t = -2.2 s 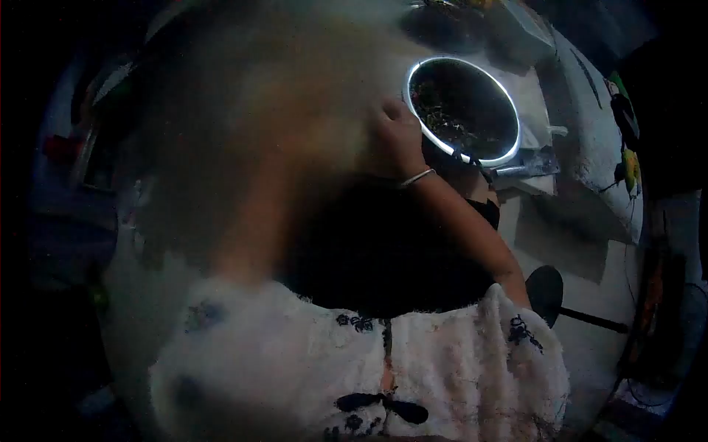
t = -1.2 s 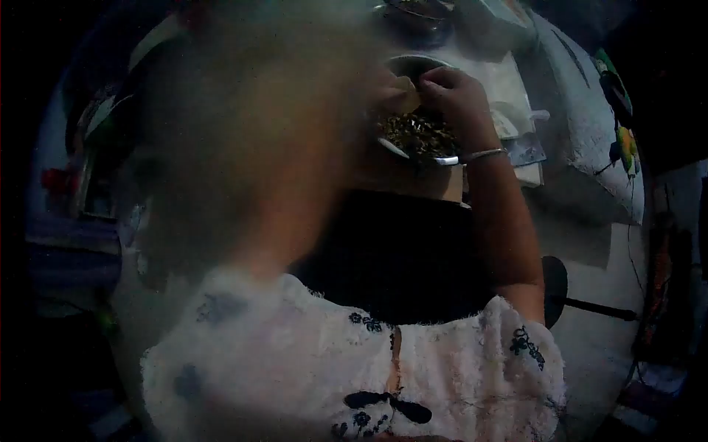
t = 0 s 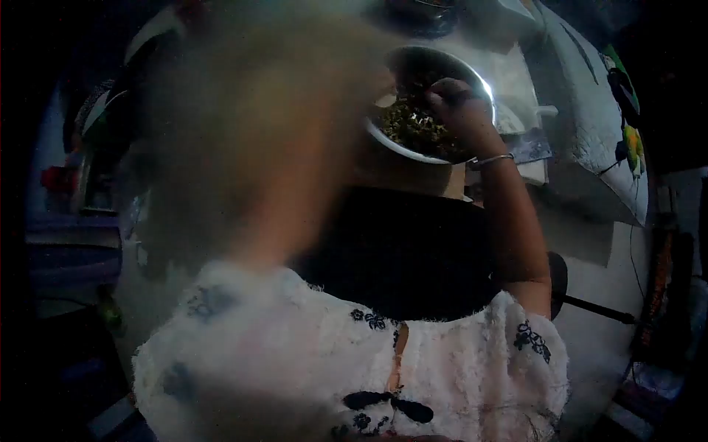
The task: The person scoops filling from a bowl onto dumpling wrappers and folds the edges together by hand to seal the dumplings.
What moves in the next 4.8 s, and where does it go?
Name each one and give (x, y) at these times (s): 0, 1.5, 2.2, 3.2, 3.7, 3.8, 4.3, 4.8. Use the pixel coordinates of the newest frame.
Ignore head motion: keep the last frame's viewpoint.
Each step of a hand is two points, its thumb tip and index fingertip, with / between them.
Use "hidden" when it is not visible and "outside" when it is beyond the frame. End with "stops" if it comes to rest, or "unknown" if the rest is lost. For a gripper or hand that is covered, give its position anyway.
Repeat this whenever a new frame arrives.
dark chopsticks: (451, 98) (465, 98) (497, 96) (479, 120) (477, 123) (459, 139) (438, 167) (438, 167)
pale dumpling wrapper: (385, 96) (368, 82) (388, 82) (397, 81) (399, 84) stops
left hand: (389, 87)/(385, 84) (358, 71)/(368, 61) (380, 79)/(387, 68) (399, 87)/(404, 67) (403, 76)/(407, 70) (401, 73)/(407, 66) (399, 71)/(407, 63) (399, 77)/(401, 74)
right hand: (433, 95)/(434, 90) (465, 83)/(456, 87) (500, 81)/(481, 84) (446, 95)/(448, 95) (457, 114)/(461, 117) (437, 129)/(441, 122) (433, 115)/(428, 99) (413, 97)/(416, 92)

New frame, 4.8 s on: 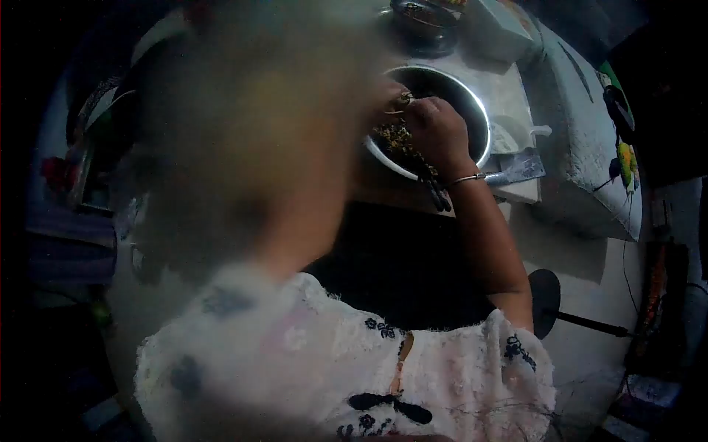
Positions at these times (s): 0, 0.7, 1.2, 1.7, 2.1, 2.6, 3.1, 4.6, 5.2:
pale dumpling wrapper: (402, 104) (403, 109) (408, 109) (405, 112) (410, 116) (420, 108) (424, 104) (420, 106) (418, 107)
left hand: (397, 94)/(400, 91) (407, 103)/(408, 99) (415, 117)/(419, 84) (409, 120)/(417, 80) (417, 122)/(425, 94) (408, 107)/(408, 98) (413, 107)/(413, 99) (410, 107)/(410, 100) (407, 107)/(411, 99)
right hand: (411, 115)/(414, 110) (415, 115)/(410, 108) (420, 110)/(423, 105) (415, 113)/(415, 105) (417, 112)/(421, 109) (423, 107)/(429, 93) (433, 107)/(437, 100) (428, 111)/(432, 107) (428, 110)/(430, 104)

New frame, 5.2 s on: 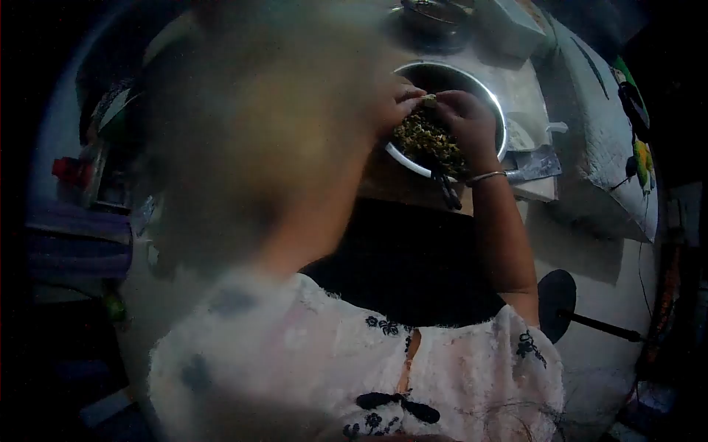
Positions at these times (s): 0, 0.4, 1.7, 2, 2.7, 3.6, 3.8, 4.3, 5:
left hand: (417, 101)/(421, 92) (417, 107)/(423, 100) (422, 108)/(423, 101) (420, 112)/(417, 107) (417, 99)/(417, 97) (420, 106)/(420, 102) (419, 104)/(420, 101) (320, 97)/(317, 96) (316, 159)/(308, 153)
right hand: (438, 104)/(440, 97) (435, 108)/(437, 100) (432, 108)/(437, 102) (432, 113)/(435, 107) (448, 95)/(440, 97) (435, 104)/(434, 101) (457, 93)/(445, 94) (430, 113)/(433, 108) (429, 117)/(430, 112)

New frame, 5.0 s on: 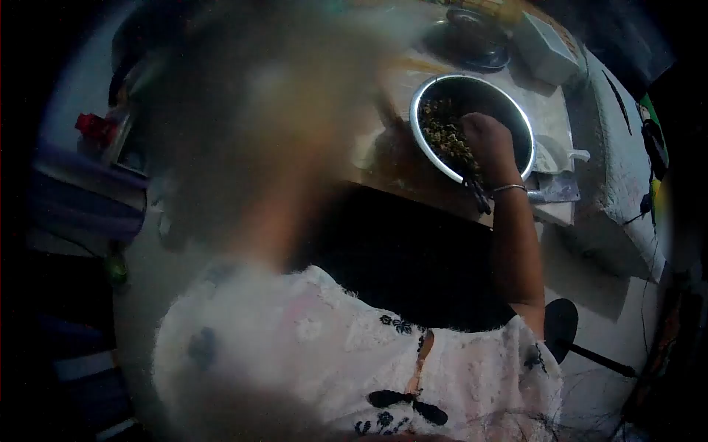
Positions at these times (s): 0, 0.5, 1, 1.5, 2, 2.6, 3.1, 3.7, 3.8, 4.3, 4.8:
dark chopsticks: (475, 188) (476, 186) (511, 155) (504, 135) (511, 134) (518, 137) (519, 137) (520, 140) (521, 142) (547, 155) (549, 163)
left hand: (348, 151)/(340, 145) (347, 141)/(339, 133) (339, 124)/(339, 118) (340, 139)/(336, 126) (342, 133)/(342, 127) (331, 143)/(331, 134) (330, 139)/(335, 133) (329, 112)/(337, 103) (343, 104)/(351, 94) (437, 96)/(439, 92) (438, 105)/(450, 100)
right hand: (465, 124)/(466, 120) (481, 185)/(476, 164) (495, 140)/(496, 143) (497, 119)/(486, 125) (508, 118)/(495, 125) (520, 120)/(507, 124) (520, 121)/(507, 125) (520, 124)/(506, 128) (524, 125)/(508, 128) (545, 139)/(530, 136) (547, 141)/(531, 140)

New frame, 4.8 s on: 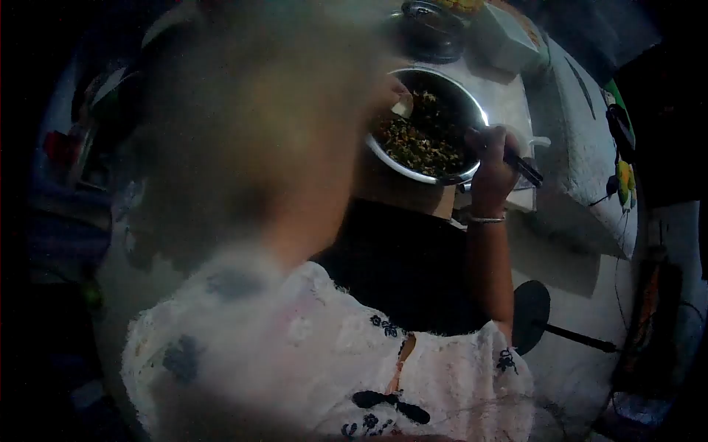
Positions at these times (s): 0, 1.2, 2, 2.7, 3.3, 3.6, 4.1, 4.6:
dark chopsticks: (503, 152) (468, 139) (503, 143) (491, 144) (476, 144) (461, 145) (470, 144) (475, 161)
left hand: (390, 99)/(402, 94) (391, 106)/(407, 87) (386, 104)/(405, 89) (395, 96)/(405, 92) (394, 99)/(404, 96) (394, 99)/(403, 95) (398, 98)/(407, 93) (409, 106)/(410, 96)
right hand: (501, 130)/(484, 130) (457, 123)/(446, 130) (507, 126)/(489, 128) (478, 119)/(466, 122) (463, 127)/(463, 127) (444, 131)/(449, 133) (450, 128)/(456, 133) (444, 137)/(450, 135)

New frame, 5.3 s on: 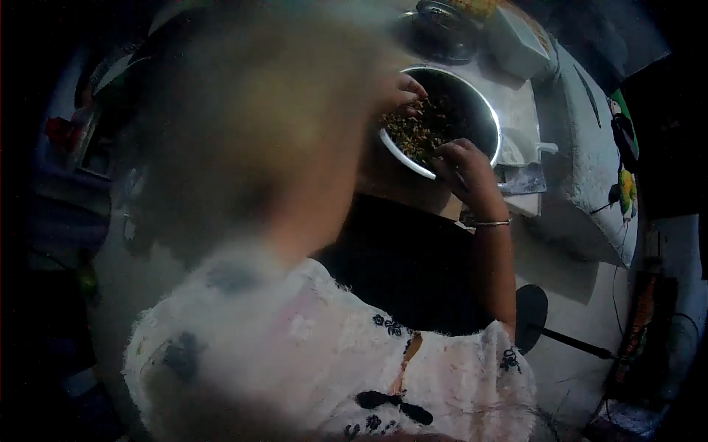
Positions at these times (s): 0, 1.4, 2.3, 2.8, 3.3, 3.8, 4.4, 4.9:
dark chopsticks: (451, 169) (427, 176) stops
right hand: (446, 162)/(444, 151) (432, 109)/(433, 106) (437, 118)/(436, 107) (438, 124)/(440, 116) (429, 119)/(432, 113) stops

